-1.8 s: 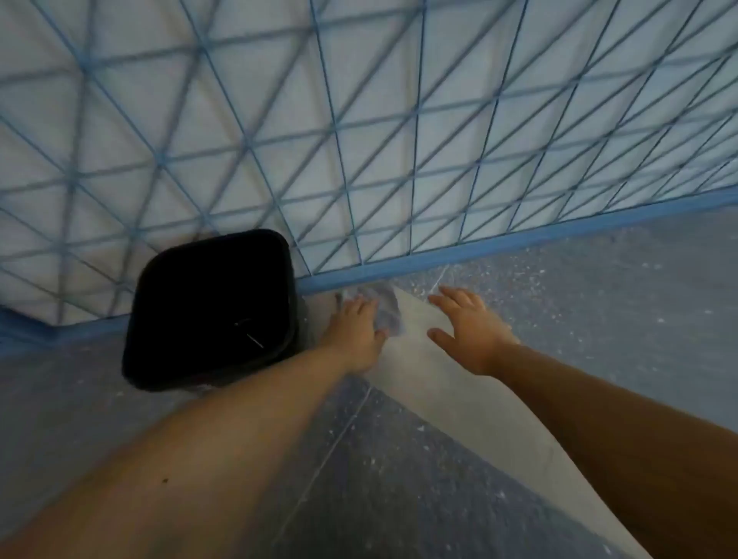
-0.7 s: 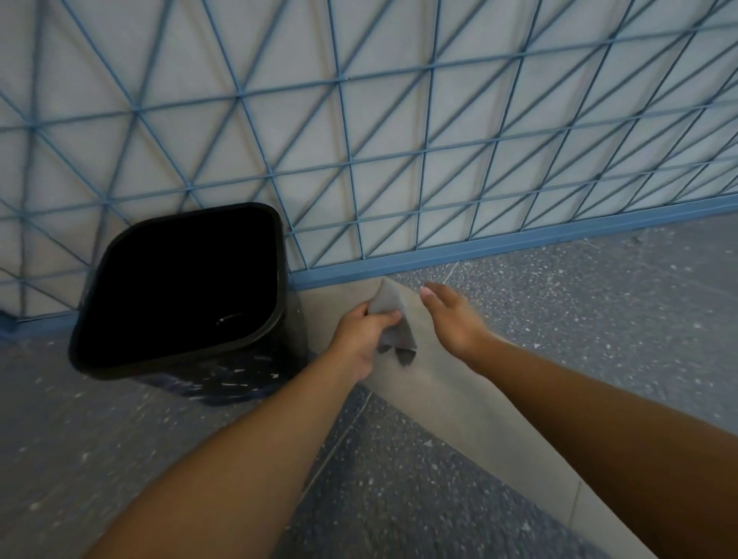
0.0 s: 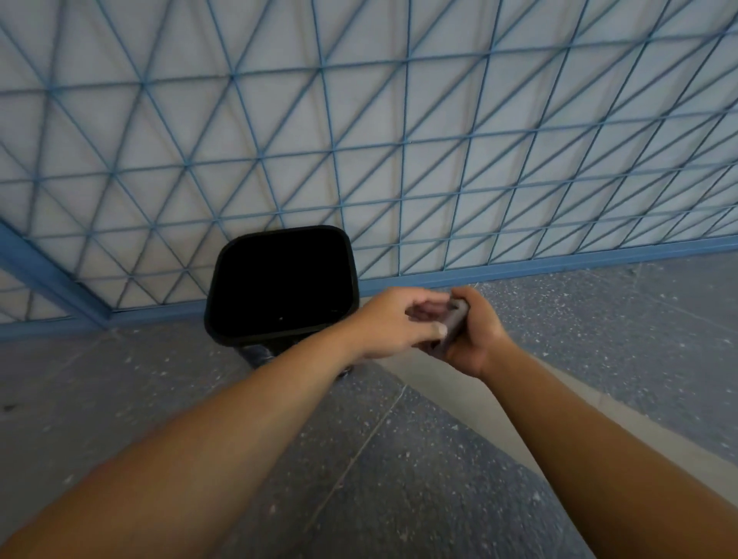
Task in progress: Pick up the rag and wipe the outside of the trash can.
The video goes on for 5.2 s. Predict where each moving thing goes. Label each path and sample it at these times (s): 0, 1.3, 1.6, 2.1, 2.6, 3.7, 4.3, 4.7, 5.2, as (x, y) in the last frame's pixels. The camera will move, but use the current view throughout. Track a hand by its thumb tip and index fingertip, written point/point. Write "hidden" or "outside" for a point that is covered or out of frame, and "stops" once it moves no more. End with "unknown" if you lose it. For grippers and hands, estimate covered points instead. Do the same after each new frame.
gray rag: (450, 326) (378, 323) (375, 302) (378, 287) (375, 302) (378, 281) (380, 299) stops
black trash can: (283, 294) (301, 296) (300, 293) (300, 295) (301, 294) (301, 292) (304, 289) (306, 288) (303, 282)
left hand: (442, 330)/(448, 296) (372, 309)/(355, 329) (375, 307)/(369, 326) (375, 309)/(362, 333) (376, 308)/(366, 333) (374, 303)/(365, 328) (376, 305)/(377, 319) (376, 304)/(378, 319) (372, 300)/(364, 327)
right hand: (453, 293)/(423, 303) (400, 294)/(377, 299) (375, 305)/(371, 285) (369, 287)/(359, 282) (372, 308)/(357, 295) (378, 276)/(365, 265) (376, 296)/(366, 282) (378, 300)/(363, 286) (376, 299)/(373, 275)

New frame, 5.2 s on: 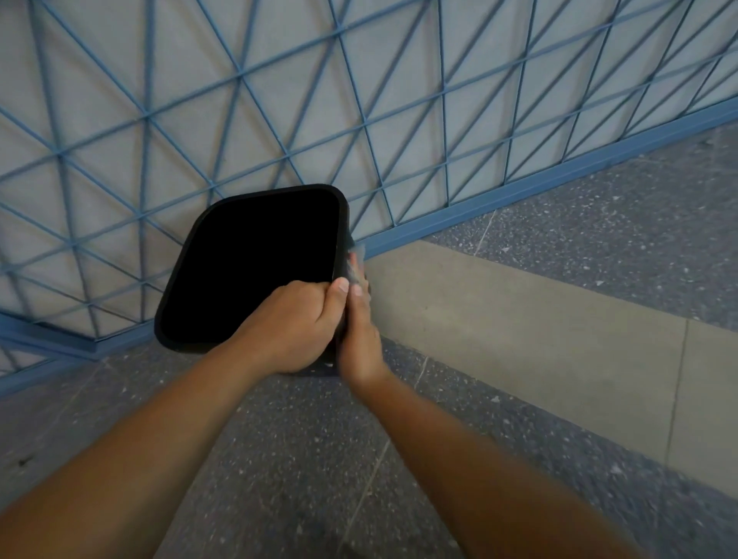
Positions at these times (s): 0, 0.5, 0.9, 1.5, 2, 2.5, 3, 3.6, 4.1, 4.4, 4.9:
gray rag: (357, 266) (357, 230) (358, 243) (359, 266) (361, 244) (361, 251) (362, 264) (362, 243) (363, 254) (365, 234) (362, 234)
left hand: (346, 277)/(348, 313) (346, 279)/(342, 318) (344, 275)/(342, 318) (349, 278)/(359, 303) (361, 272)/(357, 299) (354, 272)/(358, 300) (352, 268)/(362, 296) (353, 265)/(361, 289) (350, 270)/(353, 312) (356, 269)/(355, 305) (353, 268)/(355, 300)
right hand: (348, 275)/(345, 240) (355, 229)/(349, 209) (358, 241)/(354, 219) (352, 273)/(345, 246) (354, 237)/(352, 226) (345, 253)/(347, 242) (351, 269)/(342, 251) (354, 243)/(354, 228) (353, 256)/(345, 242) (356, 237)/(350, 222) (357, 238)/(353, 211)

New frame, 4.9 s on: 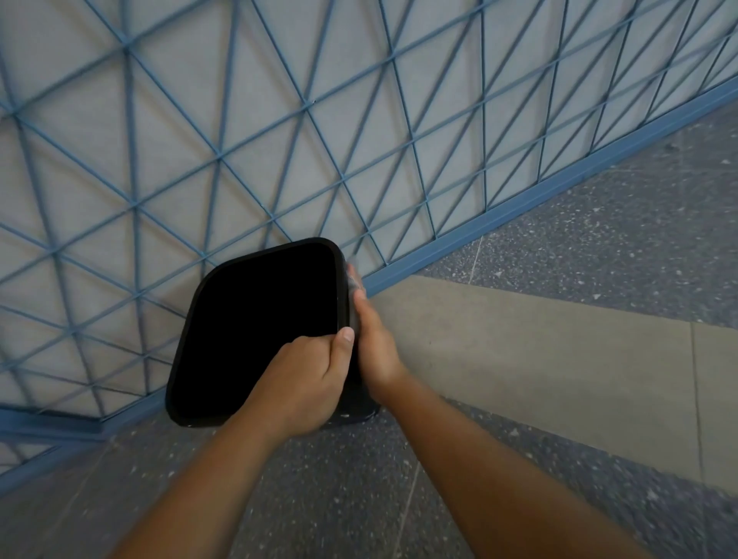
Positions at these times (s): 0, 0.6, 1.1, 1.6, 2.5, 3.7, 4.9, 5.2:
gray rag: (354, 285) (357, 291) (353, 289) (358, 292) (362, 315) (417, 356) (377, 350) (379, 356)
black trash can: (266, 333) (267, 334) (266, 333) (264, 334) (260, 336) (286, 333) (276, 357) (272, 357)
left hand: (348, 324)/(355, 354) (359, 331)/(360, 349) (357, 330)/(355, 357) (358, 327)/(354, 357) (355, 331)/(353, 365) (383, 350)/(342, 385) (363, 358)/(347, 412) (363, 359)/(345, 412)
right hand: (349, 291)/(342, 263) (348, 301)/(346, 273) (349, 303)/(343, 272) (350, 300)/(351, 275) (341, 329)/(338, 321) (426, 333)/(410, 337) (369, 350)/(378, 333) (367, 359)/(365, 345)

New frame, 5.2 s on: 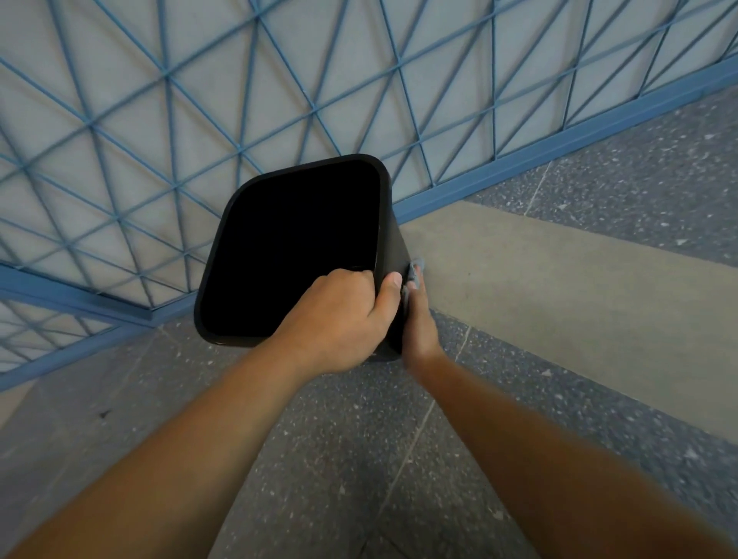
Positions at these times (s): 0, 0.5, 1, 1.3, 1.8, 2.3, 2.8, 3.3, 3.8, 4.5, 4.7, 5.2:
gray rag: (414, 278) (411, 260) (413, 264) (412, 257) (407, 258) (414, 275) (405, 247) (413, 273) (410, 271) (407, 277) (408, 270) (409, 286)
right hand: (402, 276)/(399, 267) (401, 260)/(408, 245) (399, 273)/(394, 262) (392, 264)/(391, 259) (396, 254)/(399, 240) (397, 280)/(395, 273) (397, 253)/(399, 236) (396, 276)/(398, 273) (392, 284)/(390, 270) (396, 293)/(404, 257) (394, 274)/(401, 249) (395, 299)/(401, 271)

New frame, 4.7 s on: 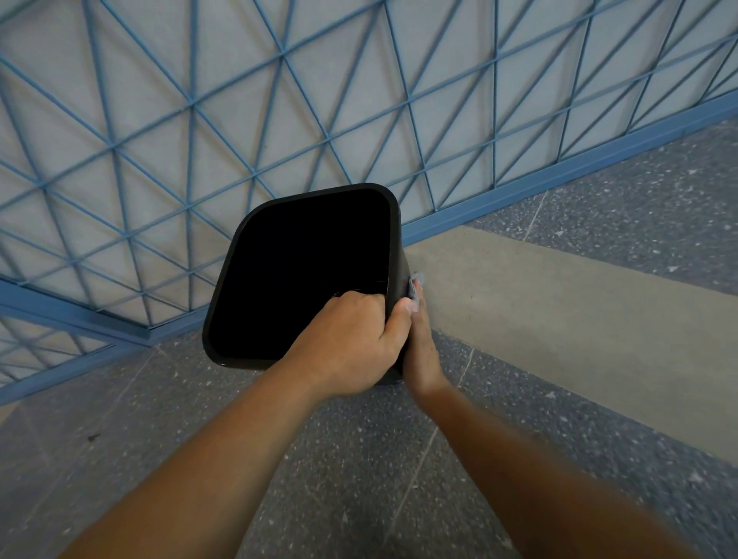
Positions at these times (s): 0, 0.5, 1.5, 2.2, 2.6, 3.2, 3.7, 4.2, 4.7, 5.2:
gray rag: (415, 292) (416, 307) (419, 320) (418, 298) (414, 277) (416, 294) (418, 299) (418, 302) (416, 275) (414, 271)
right hand: (403, 295)/(407, 271) (405, 320)/(407, 292) (399, 330)/(408, 303) (402, 301)/(400, 294) (398, 283)/(397, 281) (403, 292)/(406, 278) (405, 305)/(403, 294) (405, 309)/(395, 302) (405, 282)/(400, 281) (405, 273)/(399, 275)

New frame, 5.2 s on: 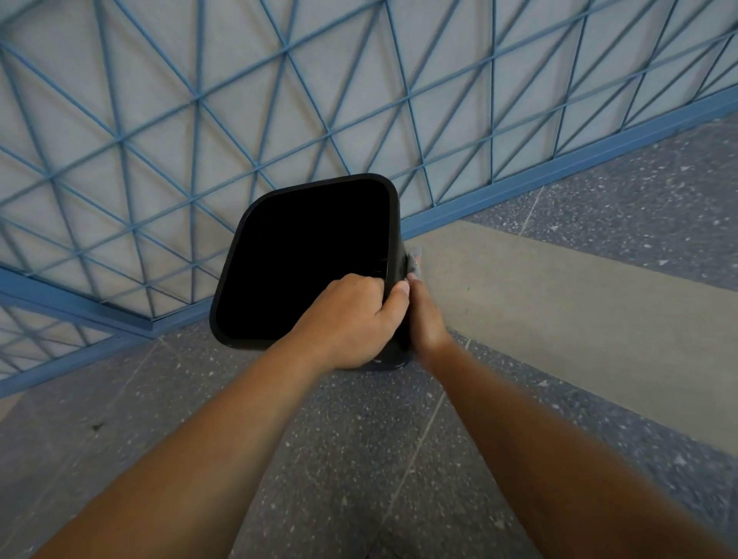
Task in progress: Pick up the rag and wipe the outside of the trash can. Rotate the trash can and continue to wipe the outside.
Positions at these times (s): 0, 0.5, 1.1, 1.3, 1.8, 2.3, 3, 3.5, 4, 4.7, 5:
gray rag: (413, 264) (405, 276) (414, 295) (411, 332) (466, 323) (467, 335) (470, 326) (428, 342) (420, 313) (421, 304) (420, 299)
black trash can: (312, 266) (314, 267) (314, 269) (314, 273) (313, 276) (320, 290) (323, 287) (322, 291) (322, 280) stops
left hand: (407, 275)/(382, 325) (406, 277)/(401, 312) (401, 276)/(375, 325) (402, 275)/(374, 325) (368, 314)/(368, 277) (268, 372)/(306, 352) (414, 304)/(386, 327) (402, 300)/(377, 355) (416, 295)/(394, 347) (415, 290)/(394, 344) (413, 286)/(398, 341)
right hand: (403, 265)/(397, 268) (391, 305)/(397, 266) (403, 296)/(404, 294) (406, 334)/(416, 313) (483, 302)/(460, 310) (486, 317)/(460, 328) (485, 308)/(464, 315) (437, 314)/(424, 317) (405, 319)/(411, 305) (410, 304)/(403, 298) (415, 297)/(407, 294)

